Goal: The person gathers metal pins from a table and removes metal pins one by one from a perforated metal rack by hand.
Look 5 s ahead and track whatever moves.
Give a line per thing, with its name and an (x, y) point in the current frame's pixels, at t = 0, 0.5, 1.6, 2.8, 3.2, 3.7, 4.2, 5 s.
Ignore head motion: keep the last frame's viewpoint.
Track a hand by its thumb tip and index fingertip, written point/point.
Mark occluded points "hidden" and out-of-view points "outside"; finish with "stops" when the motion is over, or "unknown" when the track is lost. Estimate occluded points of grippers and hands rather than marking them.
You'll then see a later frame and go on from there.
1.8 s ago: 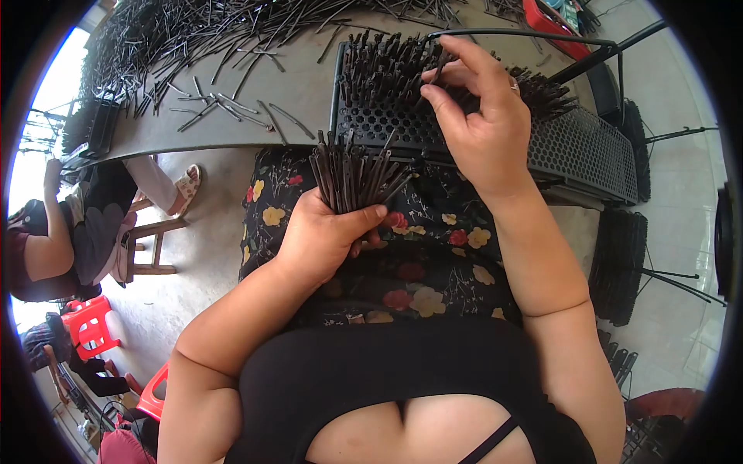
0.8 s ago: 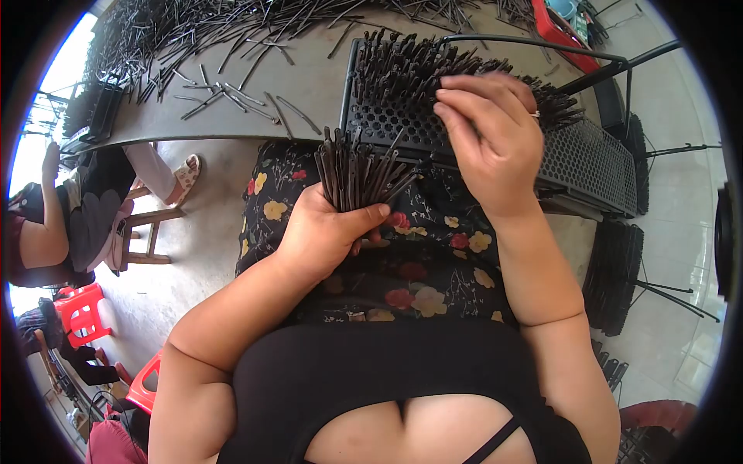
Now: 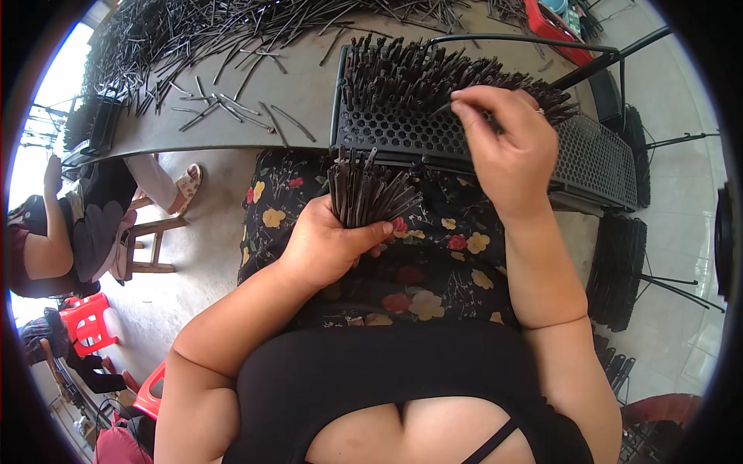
bundle of dark metal pins: (365, 195) (368, 206) (360, 194) (364, 204) (357, 198) (343, 190) (356, 190) (292, 190)
dark metal pin: hidden (404, 199) (433, 178) hidden hidden hidden hidden hidden
dark metal pin: hidden hidden (399, 166) (412, 181) (491, 114) hidden hidden hidden
dark metal pin: hidden hidden (420, 207) (429, 224) (418, 213) (416, 199) (487, 118) hidden
left hand: (389, 228)/(387, 226) (392, 237)/(388, 232) (390, 227)/(393, 219) (398, 240)/(400, 229) (393, 233)/(394, 226) (388, 222)/(386, 212) (388, 220)/(389, 211) (340, 206)/(346, 190)
right hand: (460, 103)/(467, 98) (415, 196)/(405, 182) (475, 132)/(474, 119) (434, 166)/(430, 142) (513, 112)/(526, 105) (443, 174)/(441, 154) (503, 118)/(510, 113) (343, 175)/(338, 162)

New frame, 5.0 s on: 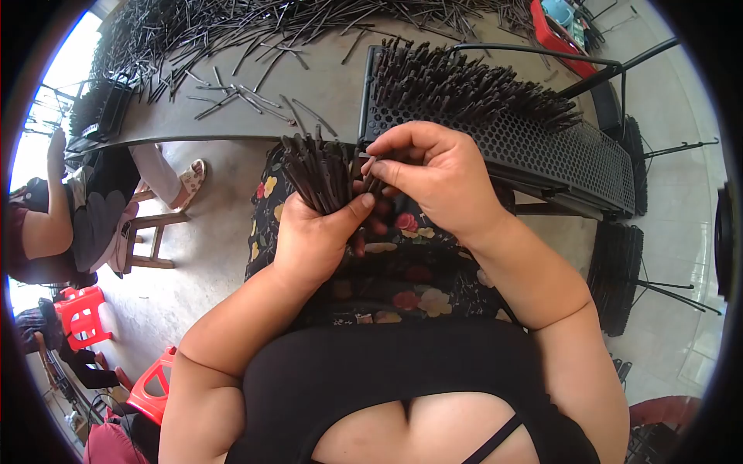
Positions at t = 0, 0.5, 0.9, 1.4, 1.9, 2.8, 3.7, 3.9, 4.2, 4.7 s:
bundle of dark metal pins: (322, 177) (328, 169) (327, 169) (327, 168) (326, 165) (327, 164) (342, 170) stops
dark metal pin: (368, 176) (403, 96) (399, 106) (380, 91) hidden hidden hidden hidden hidden hidden
dark metal pin: hidden hidden hidden hidden hidden hidden (445, 101) (440, 98) (430, 103) (431, 93)
left hand: (369, 195)/(374, 181) (362, 195)/(362, 196) (361, 194)/(362, 194) (363, 193)/(361, 192) (364, 190)/(361, 191) (355, 184)/(360, 177) (371, 192)/(378, 189) unknown
right hand: (377, 164)/(373, 151) (434, 90)/(437, 80) (435, 104)/(435, 96) (393, 91)/(385, 74) (406, 94)/(406, 82) (405, 96)/(401, 83) (467, 93)/(480, 78) (462, 90)/(473, 81) (453, 92)/(463, 85) (447, 81)/(455, 75)

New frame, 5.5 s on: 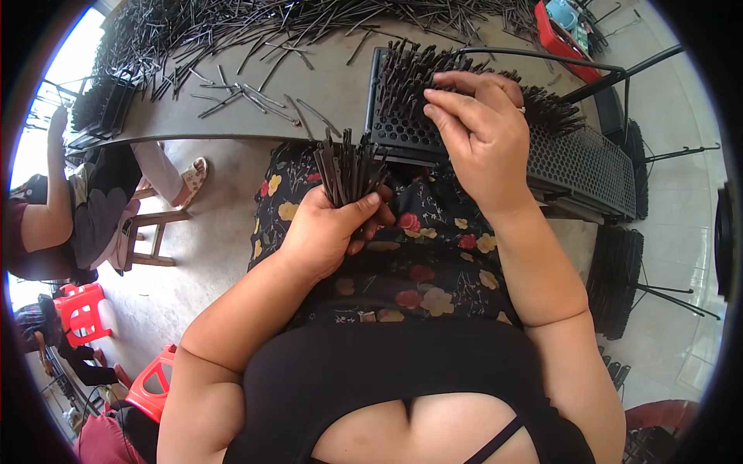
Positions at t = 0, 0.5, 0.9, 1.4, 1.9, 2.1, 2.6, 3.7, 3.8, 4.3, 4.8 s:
bundle of dark metal pins: (346, 173) (347, 175) (357, 182) (360, 181) (356, 179) (357, 176) (370, 179) (395, 196) (395, 196) (401, 206) (404, 210)
dark metal pin: hidden (399, 168) (460, 127) (454, 119) hidden hidden hidden hidden hidden hidden hidden
dark metal pin: hidden hidden hidden hidden hidden (394, 186) (483, 110) hidden hidden hidden hidden
left hand: (376, 198)/(383, 194) (384, 195)/(393, 188) (387, 209)/(388, 204) (388, 208)/(391, 210) (385, 206)/(386, 203) (392, 199)/(395, 198) (392, 200)/(396, 193) (410, 227)/(410, 218) (410, 227)/(410, 217) (417, 237)/(418, 232) (418, 241)/(413, 232)
right hand: (434, 106)/(435, 94) (399, 173)/(403, 161) (476, 120)/(488, 109) (471, 115)/(481, 98) (449, 118)/(453, 111) (416, 186)/(414, 166) (494, 103)/(510, 103) (517, 113)/(528, 110) (510, 115)/(520, 112) (433, 191)/(424, 170) (431, 180)/(425, 168)

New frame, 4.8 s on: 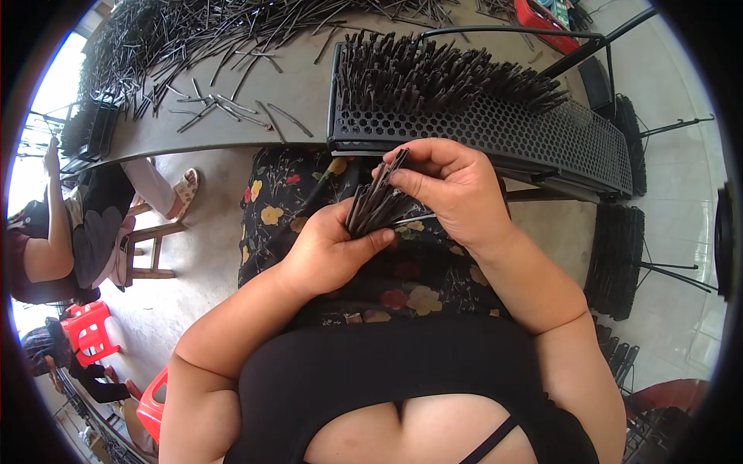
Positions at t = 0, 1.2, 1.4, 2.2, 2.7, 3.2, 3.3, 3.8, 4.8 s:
bundle of dark metal pins: (375, 205) (351, 182) (349, 182) (347, 180) (327, 174) (294, 209) (288, 211) (297, 163) (291, 169)
dark metal pin: (391, 169) (478, 107) (477, 107) hidden hidden hidden hidden hidden hidden
dark metal pin: hidden (414, 208) (414, 208) (414, 208) (414, 208) (406, 154) (383, 114) (339, 82) hidden
left hand: (392, 236)/(388, 227) (374, 201)/(368, 207) (371, 199)/(366, 205) (369, 198)/(361, 204) (354, 189)/(356, 191) (320, 226)/(326, 218) (315, 225)/(321, 219) (327, 178)/(332, 176) unknown
right hand: (397, 171)/(390, 160) (506, 100)/(514, 85) (503, 101)/(513, 87) (468, 101)/(469, 88) (455, 162)/(449, 157) (402, 170)/(390, 138) (382, 118)/(379, 87) (348, 86)/(338, 47) (355, 103)/(339, 87)

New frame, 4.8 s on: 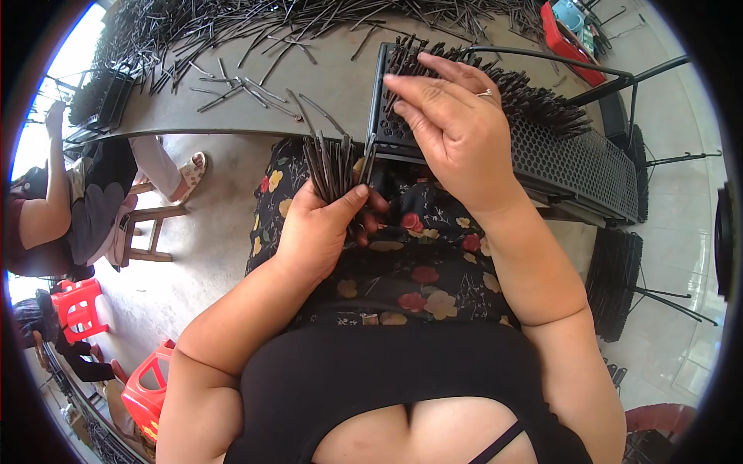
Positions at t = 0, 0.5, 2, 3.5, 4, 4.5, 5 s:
bundle of dark metal pins: (332, 166) (329, 170) (302, 168) (358, 181) (349, 175) (345, 174) (342, 176)
dark metal pin: hidden hidden hidden (414, 156) (436, 103) hidden hidden
right hand: (406, 109)/(395, 91) (393, 163)/(396, 144) (368, 248)/(358, 250) (427, 149)/(427, 113) (449, 92)/(451, 78) (434, 111)/(429, 97) (413, 149)/(414, 121)

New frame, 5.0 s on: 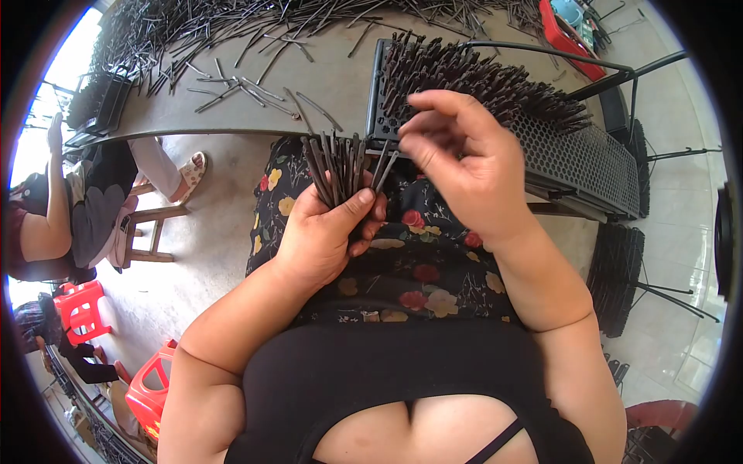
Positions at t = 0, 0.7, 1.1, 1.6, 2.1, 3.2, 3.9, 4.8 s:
bundle of dark metal pins: (340, 172) (361, 177) (357, 173) (353, 172) (379, 185) (391, 185) (390, 198) (396, 193)
left hand: (370, 191)/(371, 182) (389, 201)/(397, 185) (380, 193)/(390, 188) (379, 192)/(385, 187) (399, 209)/(403, 204) (400, 200)/(406, 208) (412, 217)/(413, 226) (407, 213)/(419, 217)
right hand: (411, 143)/(412, 116) (475, 102)/(483, 86) (442, 100)/(440, 83) (449, 133)/(451, 117) (490, 110)/(512, 98) (503, 112)/(515, 103) (416, 207)/(415, 183) (438, 186)/(442, 157)

